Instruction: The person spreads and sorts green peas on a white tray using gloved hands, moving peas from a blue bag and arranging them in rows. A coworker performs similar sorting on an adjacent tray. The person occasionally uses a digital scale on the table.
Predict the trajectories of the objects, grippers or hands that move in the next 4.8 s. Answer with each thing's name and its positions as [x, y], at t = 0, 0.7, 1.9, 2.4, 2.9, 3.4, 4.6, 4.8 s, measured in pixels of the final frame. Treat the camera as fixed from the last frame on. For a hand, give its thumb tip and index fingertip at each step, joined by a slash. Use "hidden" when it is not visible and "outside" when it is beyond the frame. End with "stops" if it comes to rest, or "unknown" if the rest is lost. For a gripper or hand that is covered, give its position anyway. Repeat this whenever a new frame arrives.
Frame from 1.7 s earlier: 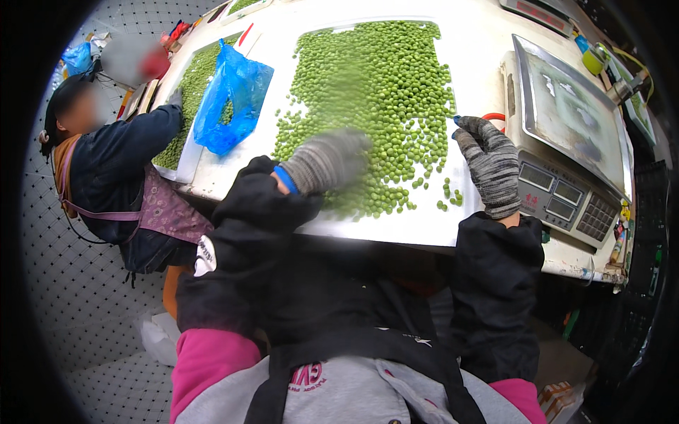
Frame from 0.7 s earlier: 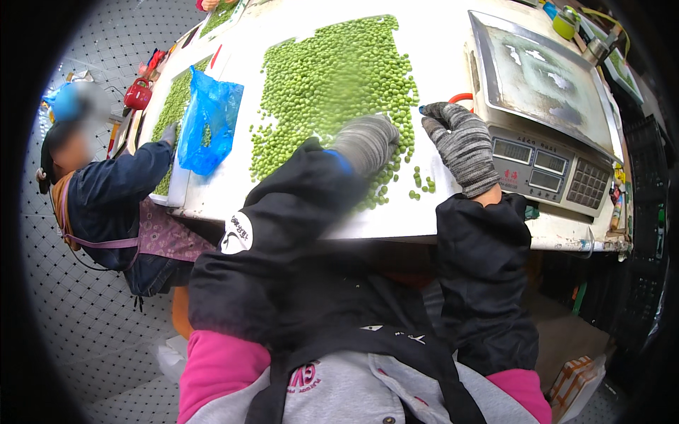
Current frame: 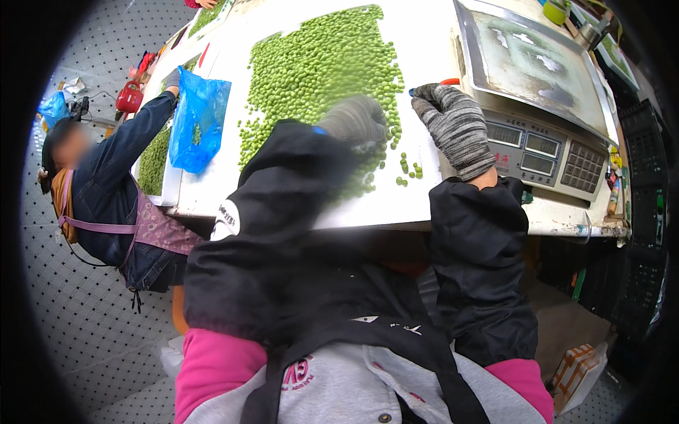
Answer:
left hand: [384, 133]/[381, 129] [410, 166]/[411, 159] [284, 118]/[283, 115] [294, 130]/[291, 129] [296, 126]/[295, 127] [273, 129]/[281, 126] [324, 147]/[330, 144] [336, 150]/[343, 153]

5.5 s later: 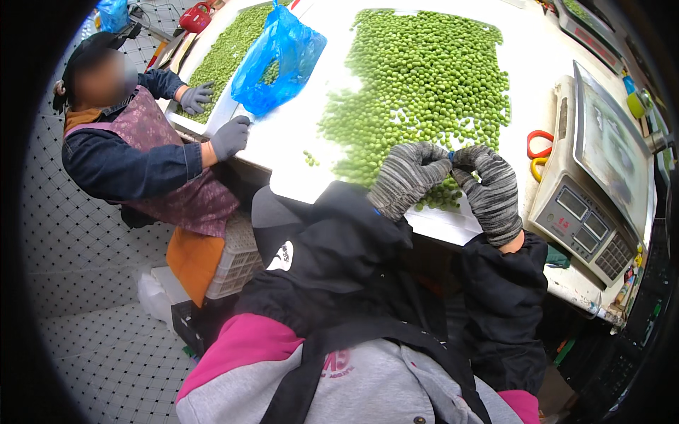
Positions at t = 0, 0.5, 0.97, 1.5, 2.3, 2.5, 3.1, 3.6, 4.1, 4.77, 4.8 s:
left hand: [449, 164]/[446, 164] [447, 164]/[444, 163] [364, 147]/[374, 151] [392, 253]/[395, 258] [350, 150]/[351, 148] [362, 159]/[365, 149] [364, 155]/[361, 150] [359, 152]/[362, 144] [372, 146]/[370, 143] [423, 164]/[416, 178] [423, 165]/[416, 178]
right hand: [458, 171]/[457, 159] [454, 173]/[455, 161] [465, 164]/[466, 149] [439, 181]/[442, 172] [445, 172]/[453, 168] [444, 171]/[451, 168] [445, 171]/[450, 164] [445, 169]/[450, 166] [443, 168]/[447, 162] [431, 173]/[429, 159] [432, 174]/[429, 159]

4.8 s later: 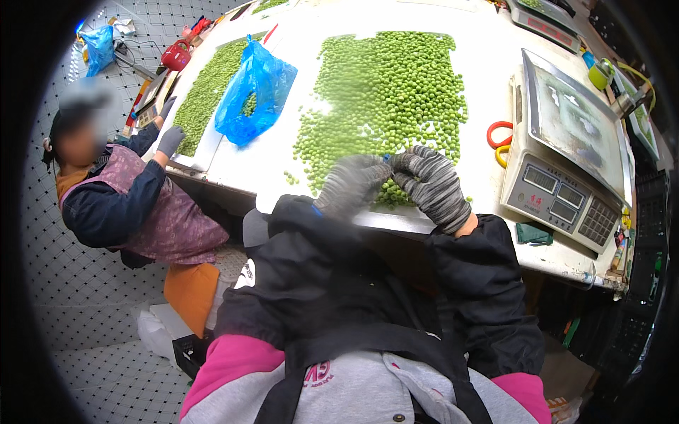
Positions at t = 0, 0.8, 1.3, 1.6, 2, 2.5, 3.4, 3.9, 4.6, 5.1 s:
left hand: [388, 167]/[383, 180] [349, 176]/[352, 178] [225, 106]/[229, 109] [257, 89]/[247, 73] [322, 116]/[321, 113] [320, 117]/[316, 116] [321, 115]/[319, 119] [317, 120]/[317, 115] [290, 132]/[287, 132] [306, 189]/[307, 184]
right hand: [398, 175]/[393, 162] [398, 176]/[400, 162] [407, 175]/[406, 155] [409, 173]/[408, 156] [409, 173]/[408, 157] [410, 172]/[407, 159] [407, 173]/[405, 158] [408, 173]/[406, 158] [410, 168]/[409, 157] [450, 136]/[453, 132]

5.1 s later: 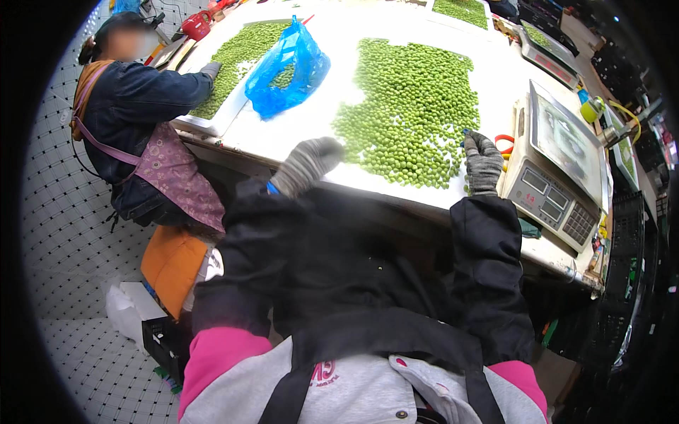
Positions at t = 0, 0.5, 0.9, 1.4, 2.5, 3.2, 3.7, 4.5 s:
left hand: [342, 159]/[342, 156] [374, 274]/[375, 265] [380, 280]/[380, 270] [393, 263]/[391, 253] [419, 183]/[426, 173] [416, 194]/[419, 183] [419, 191]/[422, 182] [408, 138]/[410, 129]
right hand: [465, 138]/[466, 136] [398, 232]/[396, 229] [401, 275]/[411, 271] [418, 255]/[419, 243] [451, 109]/[457, 93] [426, 114]/[418, 100] [421, 125]/[414, 118] [411, 103]/[412, 95]

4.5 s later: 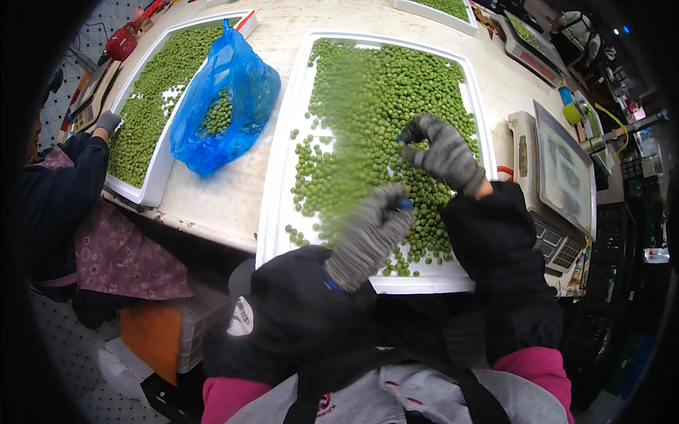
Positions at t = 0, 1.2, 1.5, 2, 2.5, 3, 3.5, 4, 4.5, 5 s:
left hand: [410, 219]/[409, 198] [386, 206]/[392, 212] [391, 212]/[392, 215] [409, 231]/[405, 223] [405, 233]/[402, 220] [408, 239]/[395, 235] [390, 198]/[397, 204] [377, 212]/[381, 194] [365, 188]/[370, 185] [359, 180]/[366, 187]
right hand: [404, 152]/[406, 139] [404, 206]/[400, 193] [407, 216]/[402, 201] [417, 223]/[414, 210] [448, 305]/[443, 298] [410, 184]/[411, 174] [410, 199]/[405, 185] [394, 188]/[389, 176] [413, 211]/[408, 204] [413, 205]/[408, 197]

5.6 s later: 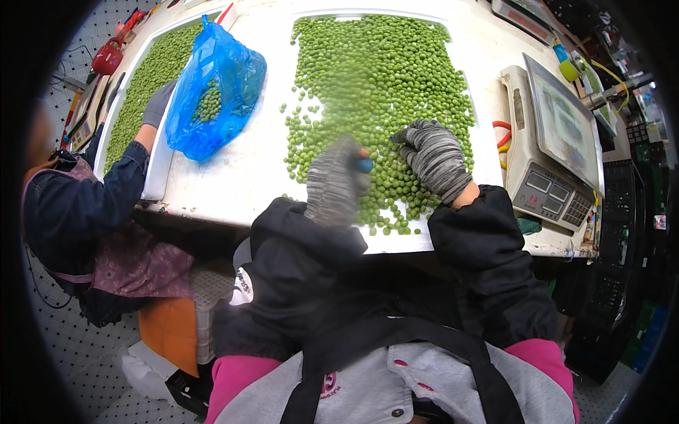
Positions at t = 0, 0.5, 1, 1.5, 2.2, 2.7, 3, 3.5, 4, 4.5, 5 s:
left hand: [349, 137]/[356, 148] [352, 141]/[359, 148] [355, 140]/[363, 147] [356, 140]/[364, 145] [368, 148]/[376, 149] [356, 139]/[362, 140] [359, 139]/[364, 141] [377, 152]/[378, 141] [323, 129]/[337, 136] [185, 78]/[187, 80] [328, 154]/[330, 140]
right hand: [401, 154]/[399, 144] [399, 162]/[399, 156] [405, 142]/[404, 136] [396, 156]/[397, 150] [391, 144]/[391, 136] [402, 153]/[399, 147] [401, 153]/[402, 149] [393, 148]/[388, 135] [427, 122]/[426, 116] [484, 119]/[480, 114] [495, 149]/[494, 132]

